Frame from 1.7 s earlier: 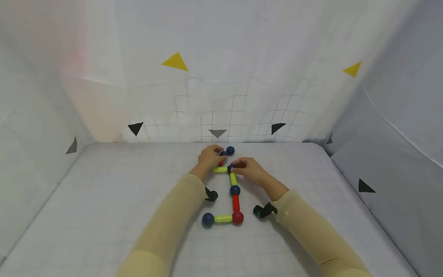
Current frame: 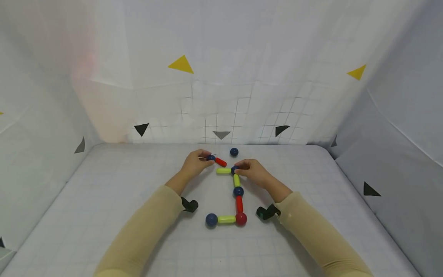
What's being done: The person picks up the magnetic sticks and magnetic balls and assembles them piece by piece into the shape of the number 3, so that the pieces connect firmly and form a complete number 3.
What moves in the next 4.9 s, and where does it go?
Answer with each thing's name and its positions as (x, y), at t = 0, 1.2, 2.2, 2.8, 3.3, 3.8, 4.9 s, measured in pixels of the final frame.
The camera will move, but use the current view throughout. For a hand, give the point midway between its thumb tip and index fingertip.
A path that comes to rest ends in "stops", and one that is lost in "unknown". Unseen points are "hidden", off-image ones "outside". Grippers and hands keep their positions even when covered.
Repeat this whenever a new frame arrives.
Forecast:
blue magnetic ball: (211, 158) (211, 167) stops
left hand: (217, 159) (217, 168) (218, 168) (218, 168) (218, 167) (220, 160) (226, 161)

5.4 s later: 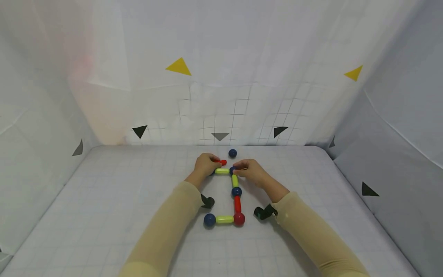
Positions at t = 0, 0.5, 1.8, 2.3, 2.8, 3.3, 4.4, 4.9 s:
red magnetic stick: (220, 162) (219, 158) (215, 176) (218, 185) (220, 190) (223, 190) stops
left hand: (225, 163) (224, 159) (220, 177) (222, 186) (225, 192) (229, 191) stops
right hand: (237, 169) (237, 169) (243, 171) (242, 184) (241, 189) stops

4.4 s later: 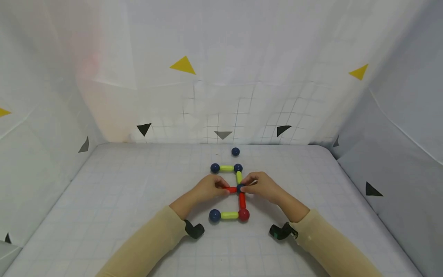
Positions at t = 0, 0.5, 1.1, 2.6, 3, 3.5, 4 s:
left hand: (234, 191) (234, 188) (233, 188) (235, 173) (239, 160) (240, 150) (241, 151)

